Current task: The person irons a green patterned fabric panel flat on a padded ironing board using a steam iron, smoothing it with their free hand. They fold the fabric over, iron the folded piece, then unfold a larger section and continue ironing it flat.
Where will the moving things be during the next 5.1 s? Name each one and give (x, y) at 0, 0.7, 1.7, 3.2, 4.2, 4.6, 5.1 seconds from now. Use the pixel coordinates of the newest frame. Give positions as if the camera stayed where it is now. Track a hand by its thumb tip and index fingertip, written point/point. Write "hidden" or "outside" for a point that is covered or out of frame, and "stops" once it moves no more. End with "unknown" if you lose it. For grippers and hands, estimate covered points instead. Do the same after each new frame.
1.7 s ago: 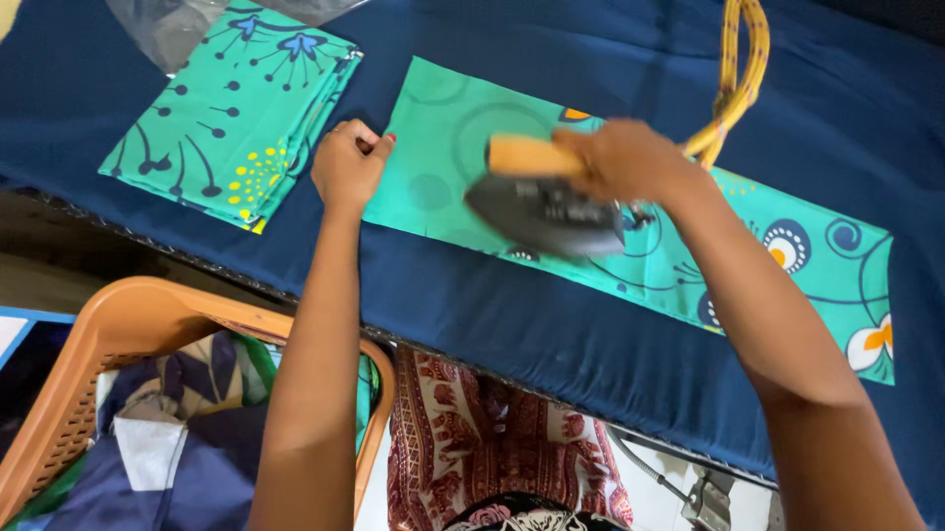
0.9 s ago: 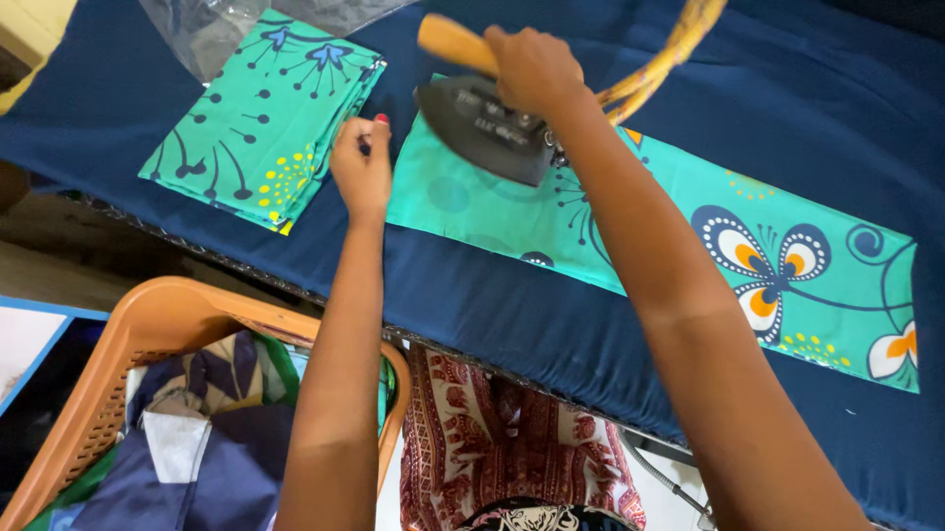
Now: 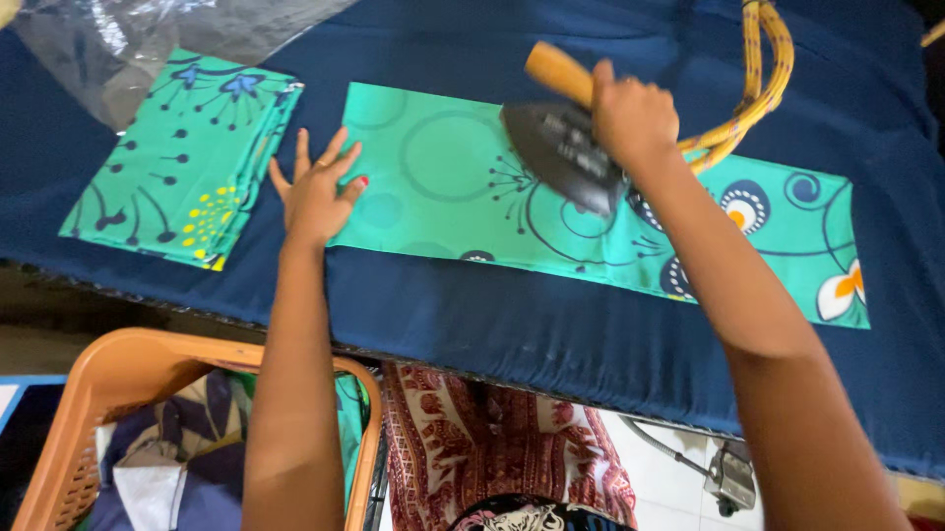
steam iron with wooden handle: (567, 145) (619, 286) (723, 259) (761, 263) (661, 213) (644, 194) (593, 209)
left hand: (370, 184)/(365, 144) (506, 154)/(499, 116) (544, 191)/(522, 142) (541, 207)/(527, 155) (361, 180)/(342, 148) (340, 167)/(328, 182) (337, 162)/(328, 174)
right hand: (604, 97)/(607, 77) (656, 264)/(641, 238) (760, 251)/(749, 210) (798, 244)/(818, 228) (691, 189)/(704, 164) (669, 175)/(672, 147) (620, 183)/(636, 153)

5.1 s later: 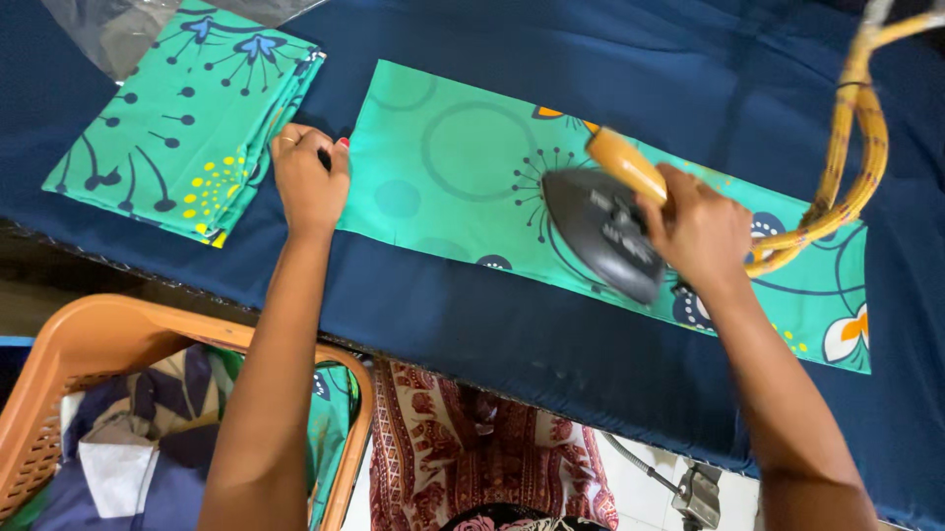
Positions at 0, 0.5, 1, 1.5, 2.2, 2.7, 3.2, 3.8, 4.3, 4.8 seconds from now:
steam iron with wooden handle: (608, 224) (580, 156) (526, 183) (448, 107) (540, 224) (671, 147) (687, 316) (827, 202) (805, 348) (826, 218)
left hand: (343, 142)/(332, 154) (347, 137)/(337, 150) (350, 137)/(340, 152) (325, 112)/(324, 125) (377, 163)/(383, 128) (372, 158)/(392, 125) (592, 178)/(575, 123) (621, 261)/(614, 185) (615, 262)/(606, 188) (607, 267)/(601, 191)
right hand: (640, 201)/(661, 171) (592, 116)/(612, 86) (538, 142)/(560, 113) (407, 58)/(439, 25) (520, 193)/(546, 158) (678, 92)/(705, 68) (724, 301)/(706, 262) (874, 154)/(880, 141) (853, 347)/(840, 309) (873, 199)/(883, 177)

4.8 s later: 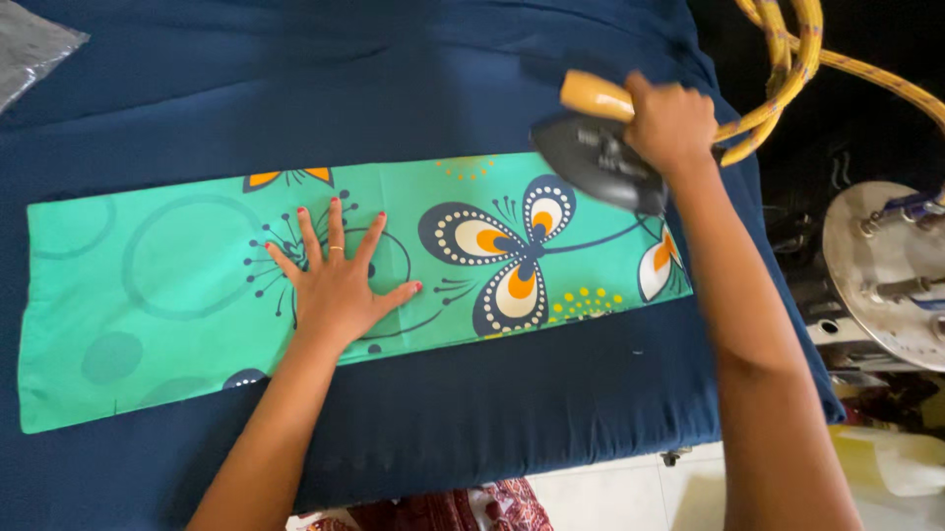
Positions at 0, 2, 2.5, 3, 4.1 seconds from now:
steam iron with wooden handle: (602, 152) hidden (566, 101) (566, 101) (561, 81)
long green patterned fabric panel: (376, 263) hidden (385, 241) (385, 261) (385, 261)

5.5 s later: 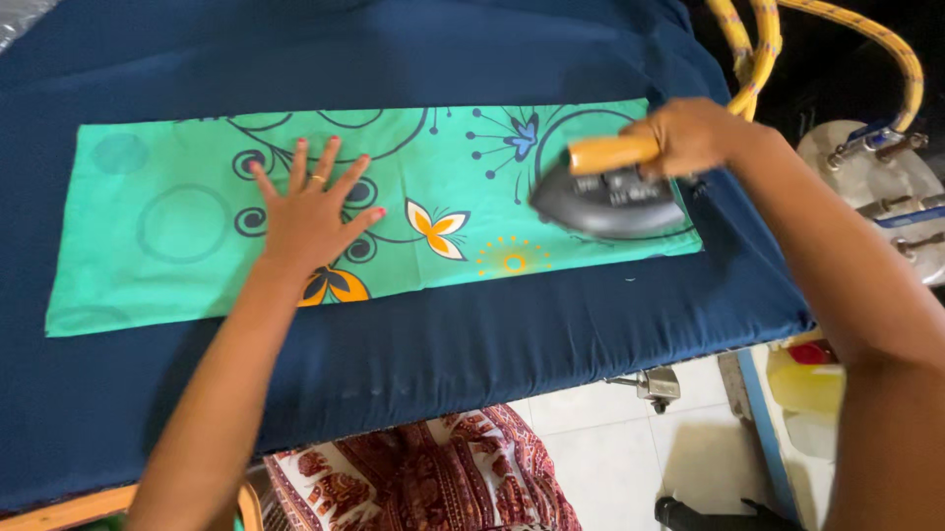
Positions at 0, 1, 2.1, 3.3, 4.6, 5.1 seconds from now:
steam iron with wooden handle: (613, 195) (512, 218) (430, 234) (282, 225) (210, 222) (312, 119)
left hand: (381, 214)/(363, 158) (116, 223)/(83, 220) (105, 203)/(94, 214) (117, 198)/(116, 198) (110, 191)/(25, 167) (116, 199)/(35, 174)
right hand: (641, 179)/(619, 147) (542, 193)/(534, 164) (464, 206)/(462, 175) (321, 181)/(331, 152) (232, 162)/(216, 144) (327, 62)/(316, 38)

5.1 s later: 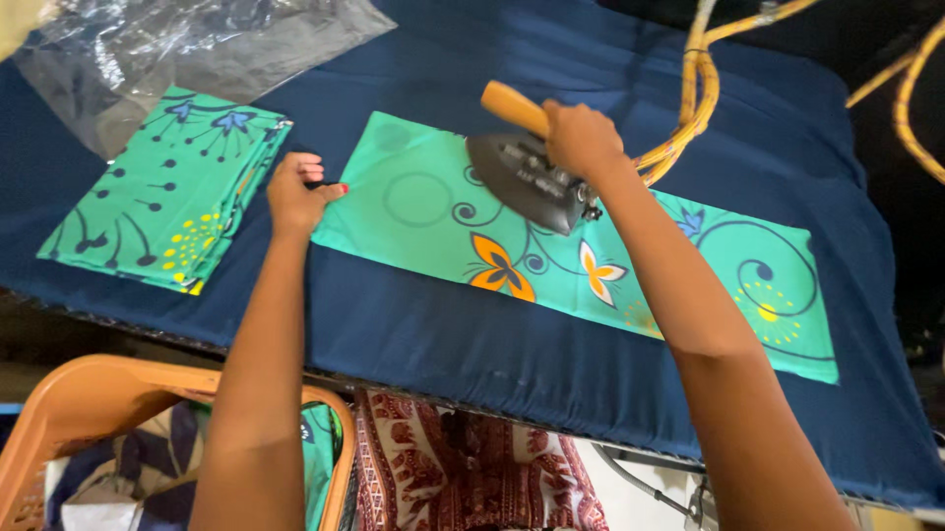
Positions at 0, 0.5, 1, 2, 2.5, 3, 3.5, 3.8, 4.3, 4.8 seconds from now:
steam iron with wooden handle: (529, 171) (589, 309) (637, 183) (754, 260) (743, 266) (732, 317) (678, 267) (642, 303) (615, 206) (601, 283)
left hand: (357, 179)/(322, 144) (474, 188)/(460, 140) (524, 236)/(503, 183) (512, 245)/(488, 190) (509, 248)/(488, 192) (514, 243)/(493, 188) (520, 232)/(498, 182) (525, 233)/(502, 182) (524, 228)/(502, 172) (409, 210)/(395, 165)
right hand: (549, 133)/(547, 114) (624, 287)/(619, 260) (671, 139)/(674, 129) (799, 235)/(812, 223) (781, 260)/(775, 232) (778, 289)/(791, 282) (713, 255)/(703, 227) (678, 269)/(683, 256) (644, 183)/(650, 166) (626, 267)/(635, 239)

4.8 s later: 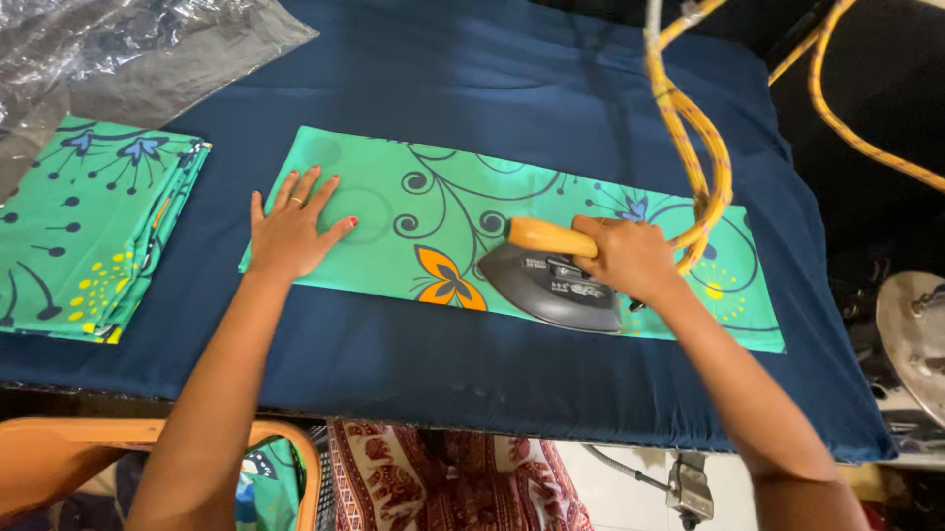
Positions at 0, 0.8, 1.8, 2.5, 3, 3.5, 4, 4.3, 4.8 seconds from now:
steam iron with wooden handle: (554, 277) (497, 254) (373, 170) (454, 240) (519, 119) (527, 107) stops
long green patterned fabric panel: (514, 236) (514, 236) (514, 236) (514, 236) (514, 236) (514, 236) (514, 236) (517, 240) (451, 216)
left hand: (354, 224)/(333, 178) (301, 198)/(273, 165) (265, 174)/(256, 166) (326, 214)/(316, 180) (320, 223)/(303, 188) (307, 220)/(291, 187) (303, 219)/(283, 194) (418, 237)/(413, 214) (477, 209)/(477, 196)
right hand: (576, 259)/(582, 231) (516, 232)/(511, 201) (358, 133)/(344, 110) (475, 207)/(460, 180) (535, 75)/(540, 57) (539, 191)/(547, 143) (743, 311)/(773, 294) (730, 289)/(743, 279) (465, 283)/(470, 244)

